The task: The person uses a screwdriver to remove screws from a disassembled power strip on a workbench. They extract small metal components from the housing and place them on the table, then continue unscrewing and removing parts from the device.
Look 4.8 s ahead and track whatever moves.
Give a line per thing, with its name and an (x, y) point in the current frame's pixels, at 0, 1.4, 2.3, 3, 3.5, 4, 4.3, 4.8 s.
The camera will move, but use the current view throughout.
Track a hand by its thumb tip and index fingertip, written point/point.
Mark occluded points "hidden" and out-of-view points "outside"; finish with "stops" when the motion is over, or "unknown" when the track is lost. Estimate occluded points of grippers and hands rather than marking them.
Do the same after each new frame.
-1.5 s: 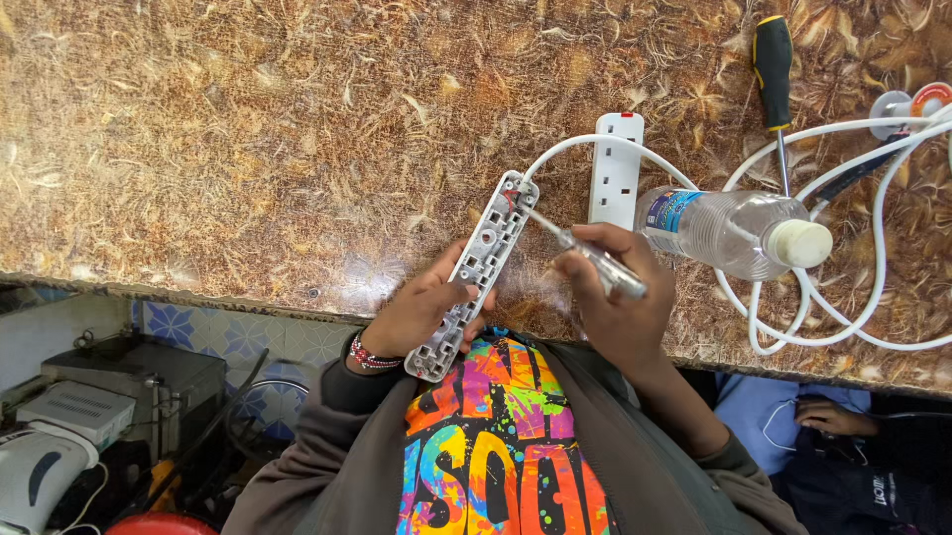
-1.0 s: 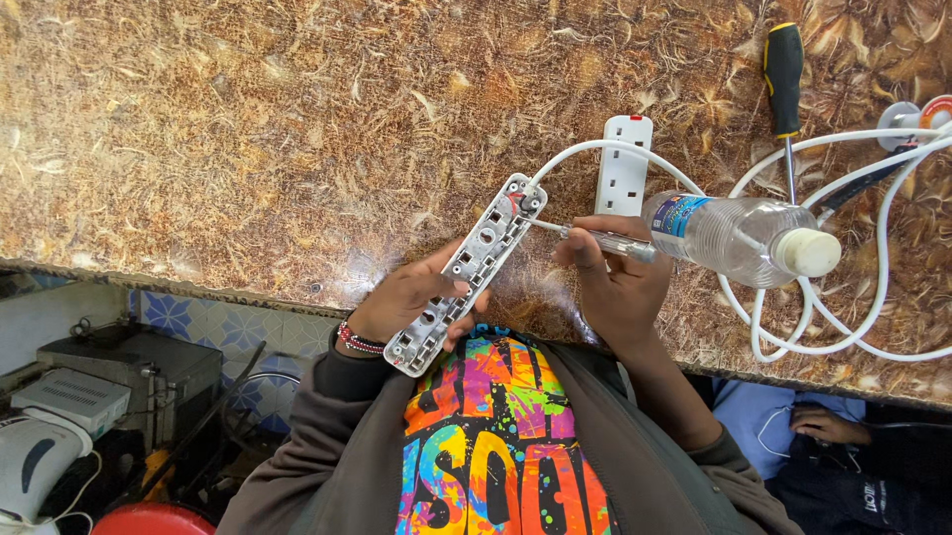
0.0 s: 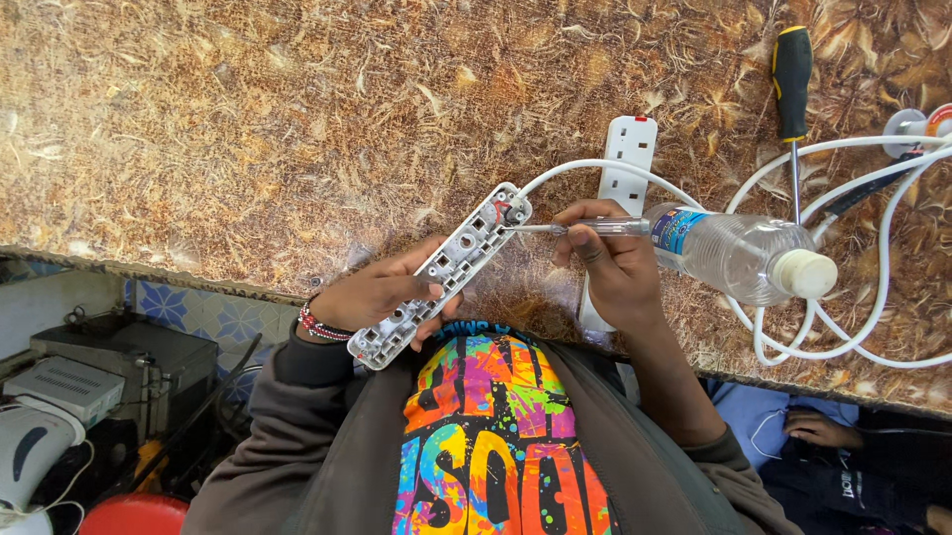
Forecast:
opened white power strip base with cord: (442, 275) (411, 246) (412, 243) stops
clear-handled tester screwdriver: (580, 227) (545, 224) (545, 233) (527, 247) (545, 217) (540, 196) (545, 213) (533, 190)
left hand: (437, 292)/(478, 260) (449, 253)/(442, 198) (451, 252)/(444, 195) (451, 253)/(444, 195) (454, 251)/(447, 195) stops
right hand: (583, 227)/(567, 217) (531, 224)/(522, 213) (526, 230)/(519, 221) (508, 237)/(508, 222) (526, 215)/(513, 205) (521, 204)/(515, 210) (528, 216)/(508, 210) (512, 190)/(505, 207)

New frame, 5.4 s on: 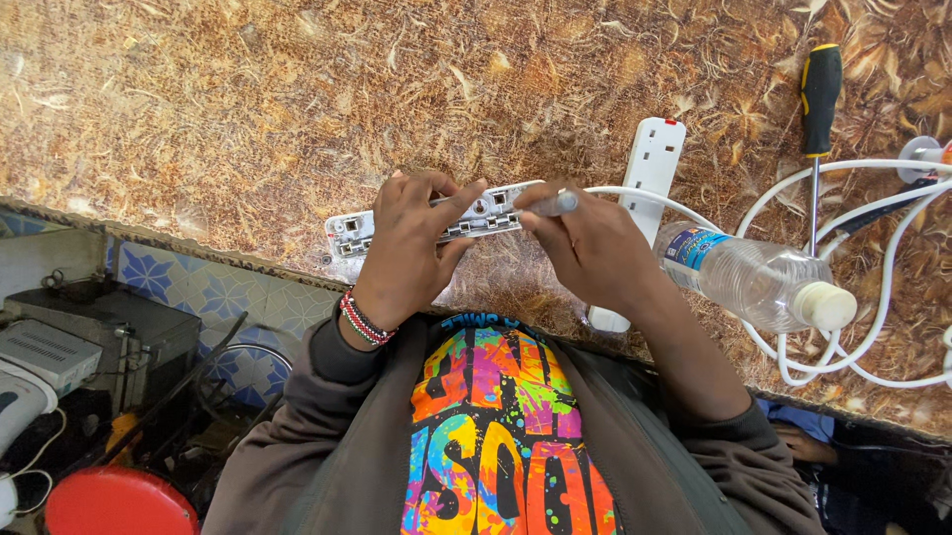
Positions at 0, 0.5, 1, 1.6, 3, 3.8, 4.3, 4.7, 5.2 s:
clear-handled tester screwdriver: (544, 208) (553, 149) (544, 224) (558, 159) (575, 226) (580, 241) (592, 211) (587, 222) (591, 209)
right hand: (526, 209)/(520, 206) (539, 150)/(534, 173) (526, 225)/(521, 211) (538, 167)/(532, 181) (553, 224)/(542, 220) (551, 240)/(543, 226) (580, 205)/(557, 203) (561, 224)/(550, 213) (581, 202)/(560, 198)

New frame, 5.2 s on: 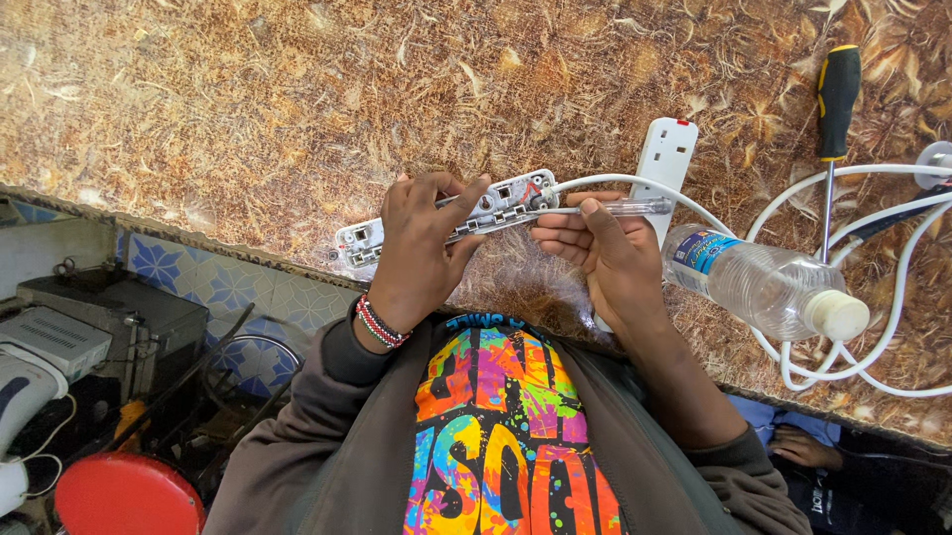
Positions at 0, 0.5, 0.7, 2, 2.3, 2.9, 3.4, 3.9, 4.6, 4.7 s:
opened white power strip base with cord: (446, 221) (448, 222) (447, 222) (448, 223) (450, 222) (294, 283) (458, 224) (472, 226) stops
clear-handled tester screwdriver: (598, 210) (609, 227) (598, 235) (552, 274) (573, 262) (398, 276) (560, 275) (597, 276) (591, 259) (583, 261)
left hand: (482, 239)/(485, 182) (483, 238)/(484, 182) (481, 237)/(484, 181) (484, 239)/(485, 183) (487, 239)/(487, 182) (331, 283)/(299, 227) (497, 241)/(485, 186) (506, 243)/(507, 186) stops
right hand: (588, 203)/(567, 199) (591, 220)/(577, 210) (574, 237)/(568, 223) (531, 264)/(525, 251) (542, 249)/(532, 231) (410, 293)/(374, 275) (528, 282)/(532, 253) (570, 270)/(561, 247) (562, 250)/(571, 231) (556, 246)/(563, 237)

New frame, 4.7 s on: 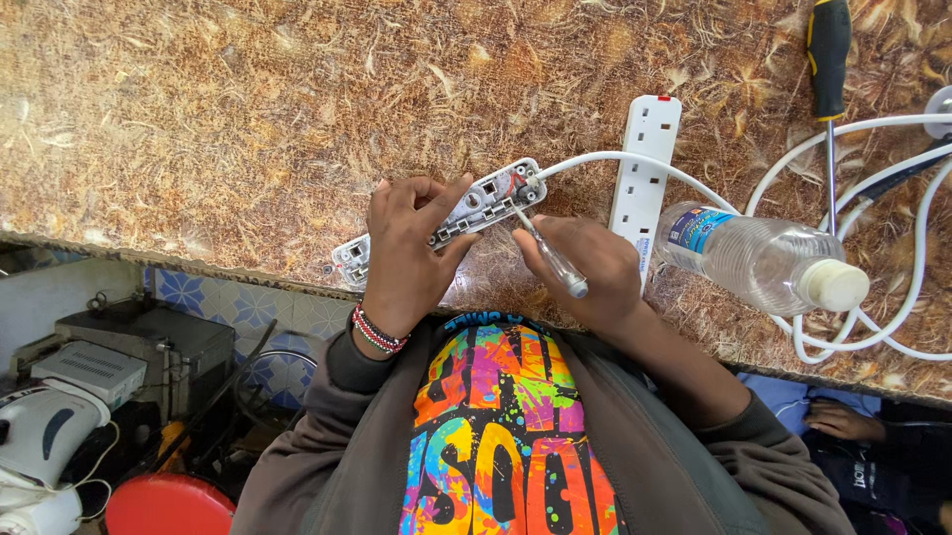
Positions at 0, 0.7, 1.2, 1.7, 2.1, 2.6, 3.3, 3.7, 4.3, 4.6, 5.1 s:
clear-handled tester screwdriver: (549, 250) (583, 214) (556, 246) (576, 217) (567, 214) (569, 235) (575, 238) (572, 214) (558, 244) (559, 250) (557, 254)
right hand: (521, 237)/(527, 226) (549, 216)/(548, 201) (527, 240)/(535, 223) (541, 214)/(540, 195) (533, 211)/(520, 197) (539, 226)/(532, 207) (554, 229)/(544, 214) (544, 202)/(540, 196) (531, 243)/(520, 223) (536, 251)/(524, 226) (542, 248)/(531, 227)

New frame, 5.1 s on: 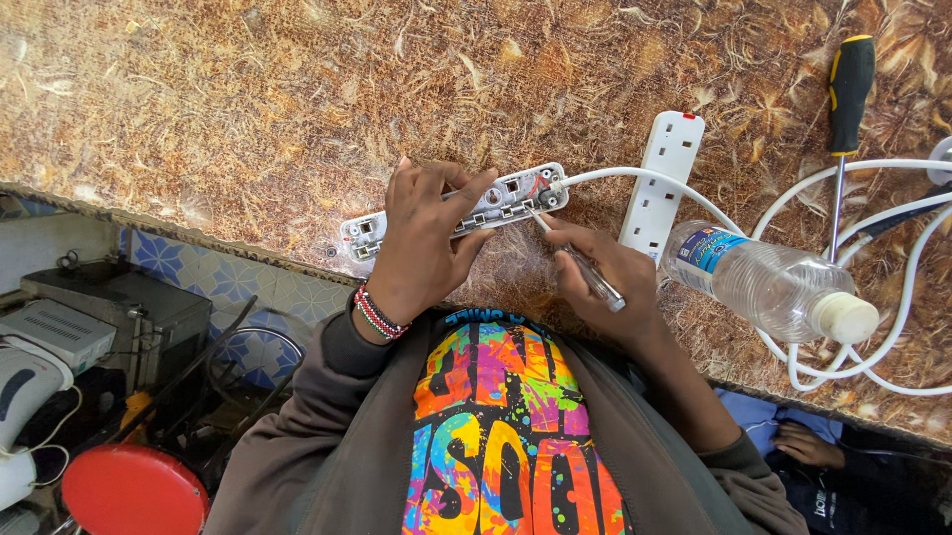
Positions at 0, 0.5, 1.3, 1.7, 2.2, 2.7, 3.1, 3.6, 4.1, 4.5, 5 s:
left hand: (492, 234)/(494, 173) (494, 231)/(494, 171) (493, 228)/(494, 168) (493, 228)/(493, 168) (493, 227)/(495, 168) (495, 228)/(497, 169) (496, 229)/(498, 169) (497, 233)/(499, 175) (498, 230)/(500, 169) (503, 223)/(513, 167) (517, 218)/(509, 163)
right hand: (561, 252)/(552, 230) (546, 264)/(541, 246) (560, 248)/(557, 233) (563, 236)/(556, 226) (570, 231)/(557, 222) (569, 232)/(558, 228) (574, 236)/(564, 224) (571, 236)/(558, 223) (563, 242)/(566, 227) (556, 252)/(553, 227) (549, 253)/(546, 231)

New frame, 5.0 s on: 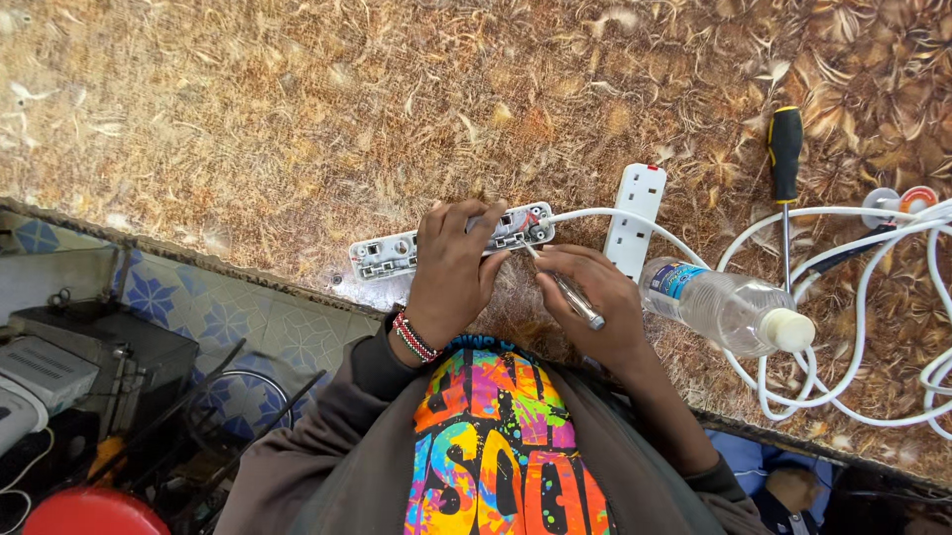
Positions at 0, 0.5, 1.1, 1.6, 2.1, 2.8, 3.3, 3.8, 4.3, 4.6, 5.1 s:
clear-handled tester screwdriver: (564, 287) (554, 291) (557, 288) (546, 294) (569, 281) (564, 284) (565, 281) (557, 285) (549, 286) stops
right hand: (537, 277)/(534, 259) (526, 282)/(523, 265) (532, 277)/(520, 262) (521, 289)/(515, 272) (542, 271)/(546, 254) (545, 281)/(545, 263) (548, 273)/(557, 262) (541, 278)/(548, 268) (535, 279)/(540, 271) stops

